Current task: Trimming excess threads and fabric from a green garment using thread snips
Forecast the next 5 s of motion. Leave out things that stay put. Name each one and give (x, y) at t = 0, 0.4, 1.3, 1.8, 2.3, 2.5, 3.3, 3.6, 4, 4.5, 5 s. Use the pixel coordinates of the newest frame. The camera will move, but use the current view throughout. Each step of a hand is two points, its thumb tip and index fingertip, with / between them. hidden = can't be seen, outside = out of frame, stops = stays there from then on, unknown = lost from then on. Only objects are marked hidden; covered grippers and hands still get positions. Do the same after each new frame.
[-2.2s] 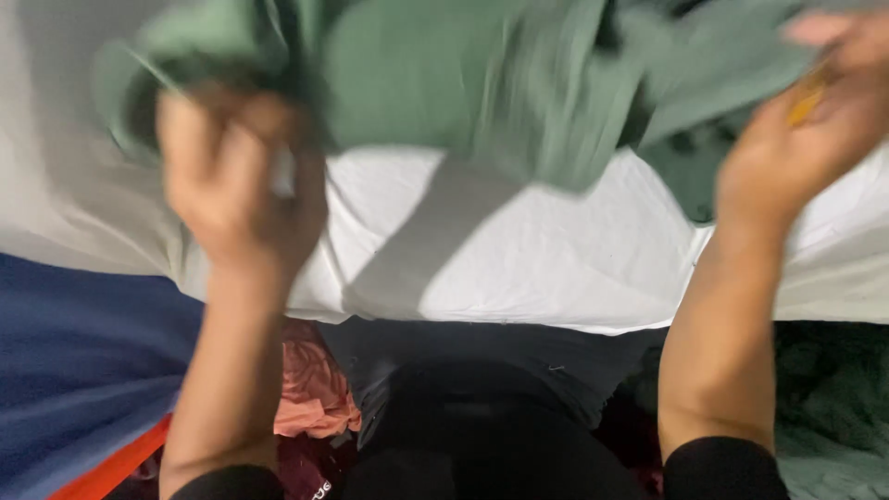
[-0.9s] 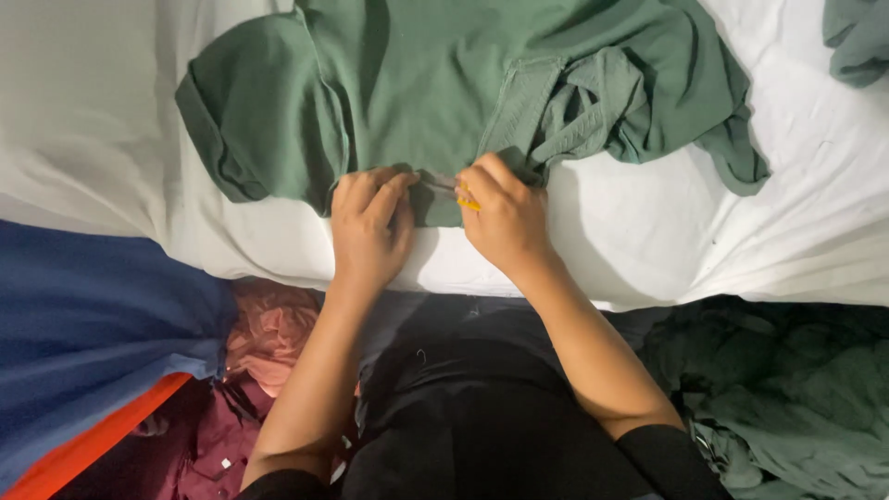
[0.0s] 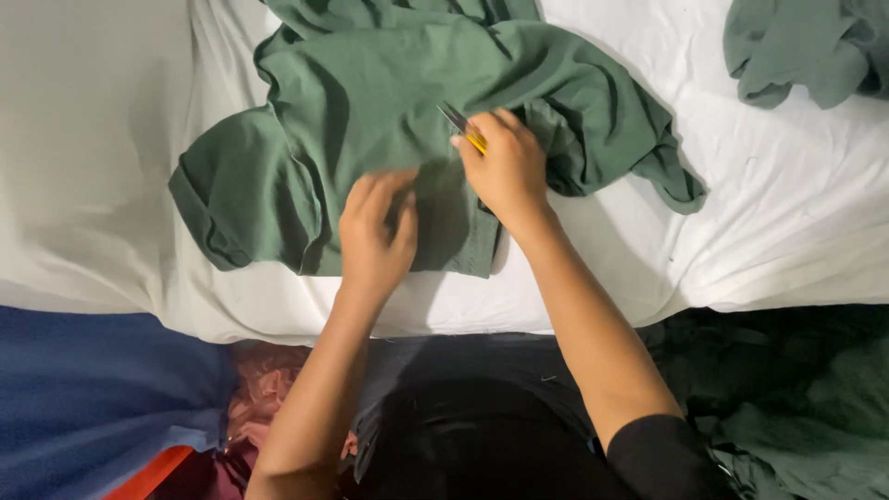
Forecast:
yellow thread snips: (465, 129) (505, 130) (514, 141) (485, 170) (476, 162) (478, 161) (480, 159) (486, 160) (472, 163) stops
left hand: (407, 195)/(417, 174) (417, 139)/(415, 107) (458, 129)/(441, 127) (441, 122)/(436, 127) (439, 124)/(440, 126) (438, 124)/(440, 126) (440, 126)/(438, 128) stops
right hand: (461, 141)/(472, 131) (489, 119)/(489, 121) (525, 134)/(499, 126) (494, 152)/(469, 157) (479, 146)/(463, 165) (479, 143)/(464, 162) (479, 143)/(465, 159) (487, 142)/(468, 158) (473, 150)/(454, 169) (469, 147)/(453, 164) (478, 149)/(459, 160)

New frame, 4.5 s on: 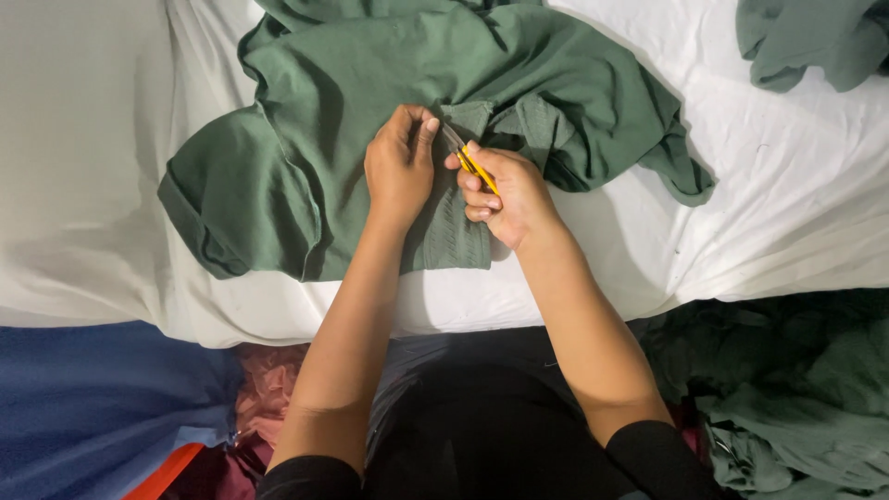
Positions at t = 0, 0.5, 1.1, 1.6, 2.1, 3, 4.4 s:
yellow thread snips: (469, 160) (475, 157) (533, 99) (521, 103) (522, 108) (541, 113) (503, 130)
left hand: (430, 120)/(429, 125) (431, 124)/(430, 129) (446, 283)/(428, 284) (482, 128)/(476, 109) (479, 127)/(476, 115) (485, 129)/(486, 114) (472, 119)/(472, 113)
right hand: (469, 144)/(453, 162) (479, 146)/(458, 158) (512, 116)/(507, 103) (494, 121)/(497, 113) (497, 112)/(502, 114) (517, 109)/(517, 113) (492, 147)/(507, 125)

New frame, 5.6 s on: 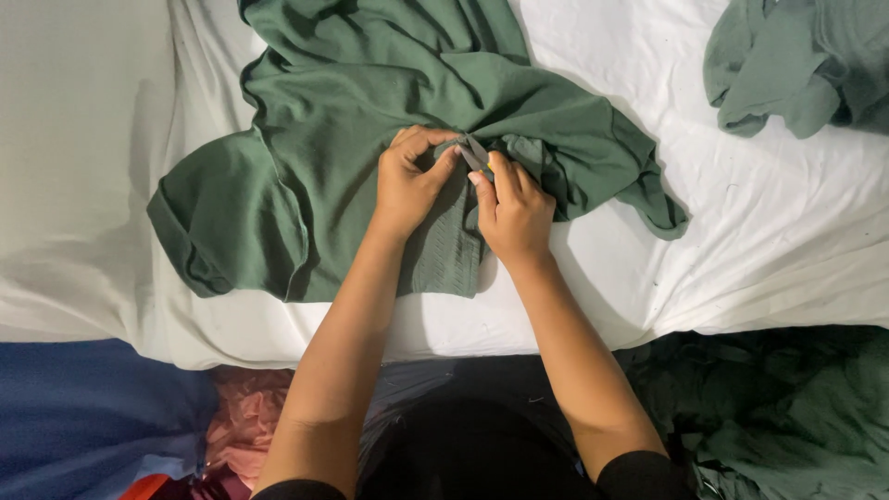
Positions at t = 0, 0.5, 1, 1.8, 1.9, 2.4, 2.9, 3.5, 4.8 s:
left hand: (460, 149)/(460, 138) (461, 146)/(460, 136) (462, 148)/(462, 136) (462, 146)/(458, 137) (461, 146)/(457, 136) (446, 133)/(450, 135) (440, 128)/(445, 137) (434, 127)/(440, 138) (444, 136)/(445, 144)
right hand: (472, 174)/(489, 154) (482, 169)/(495, 152) (477, 171)/(491, 153) (482, 169)/(491, 153) (488, 169)/(497, 153) (484, 171)/(498, 153) (473, 175)/(484, 157) (483, 169)/(490, 154) (480, 163)/(464, 177)

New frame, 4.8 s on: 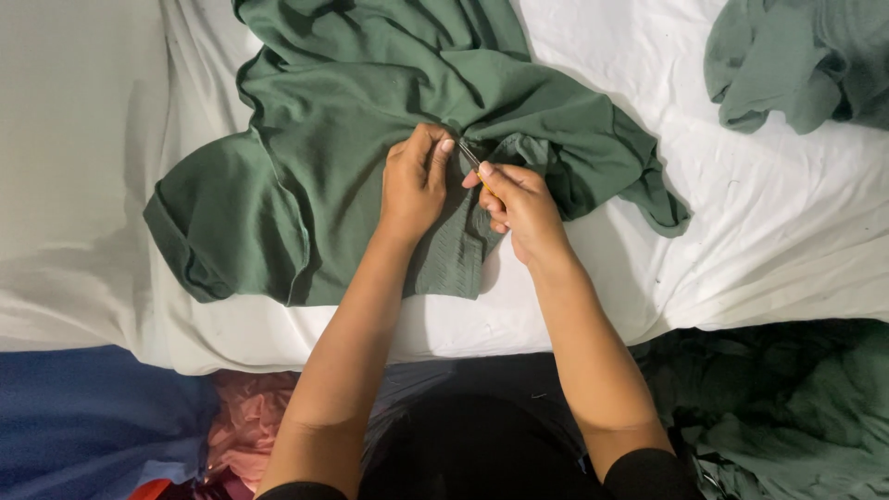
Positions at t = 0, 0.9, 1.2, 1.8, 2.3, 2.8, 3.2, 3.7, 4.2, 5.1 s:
green polo shirt: (410, 125) (403, 138) (400, 141) (403, 151) (406, 148) (407, 142) (401, 146) (407, 152) (435, 185) (417, 195)
yellow thread snips: (478, 167) (503, 137) (537, 145) (535, 252) (520, 147) (514, 130) (535, 161) (562, 202) (582, 298) (539, 304)
left hand: (447, 139)/(449, 147) (439, 287)/(435, 271) (436, 286)/(435, 266) (445, 267)/(435, 222) (447, 274)/(442, 246) (448, 177)/(433, 153) (447, 171)/(441, 166) (442, 291)/(436, 284) (385, 336)/(376, 331) (285, 272)/(284, 231)
right hand: (483, 165)/(468, 179) (487, 138)/(497, 124) (520, 127)/(514, 129) (497, 249)/(501, 257) (507, 146)/(507, 154) (504, 132)/(505, 139) (498, 264)/(503, 279) (555, 198)/(557, 195) (551, 288)/(559, 274) (526, 290)/(520, 287)

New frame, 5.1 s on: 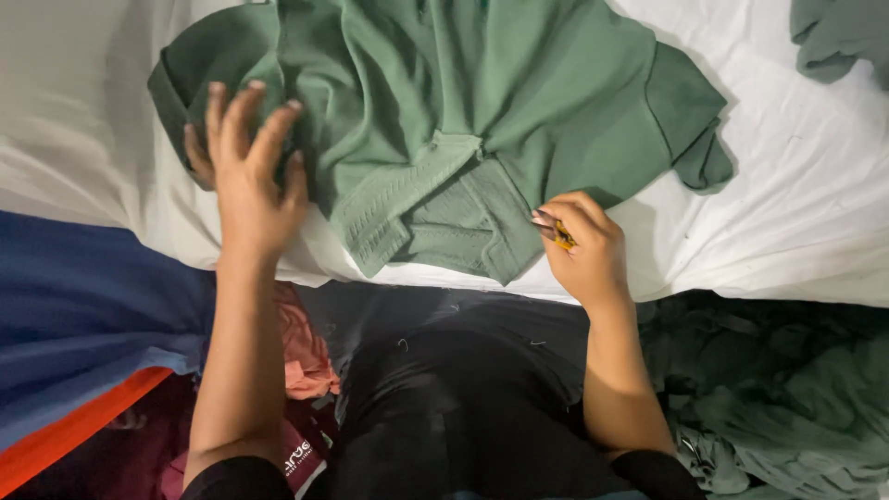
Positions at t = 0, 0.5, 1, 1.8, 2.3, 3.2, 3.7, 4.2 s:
green polo shirt: (444, 97) (433, 101) (423, 99) (430, 94) (436, 72) (440, 71) (455, 67) (457, 52)
yellow thread snips: (558, 235) (433, 213) (498, 249) (556, 258) (575, 150) (581, 179) (558, 192) (677, 182)
left hand: (294, 163)/(296, 114) (393, 212)/(382, 177) (386, 205)/(382, 179) (339, 228)/(369, 212) (344, 112)/(324, 82) (442, 198)/(442, 161) (413, 189)/(427, 113) (399, 164)/(404, 153)
right hand: (547, 220)/(541, 214) (434, 194)/(426, 190) (464, 236)/(477, 255) (547, 243)/(530, 233) (553, 137)/(572, 116) (564, 147)/(567, 143) (540, 157)/(535, 163) (631, 178)/(686, 134)

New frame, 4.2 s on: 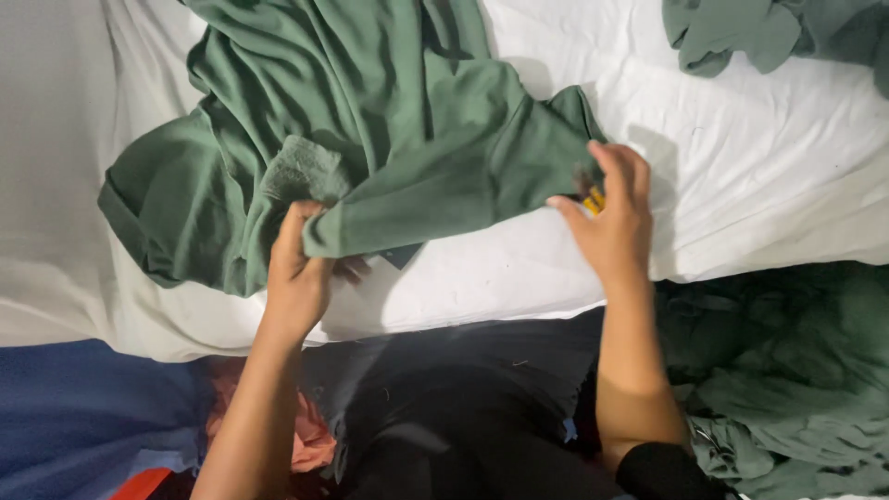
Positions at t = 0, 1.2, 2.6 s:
green polo shirt: (364, 125) (369, 15) (336, 135)
yellow thread snips: (590, 194) (696, 97) (557, 182)
left hand: (334, 230)/(338, 219) (17, 51)/(17, 14) (384, 255)/(383, 225)
right hand: (552, 198)/(584, 152) (672, 84)/(674, 79) (532, 172)/(545, 166)

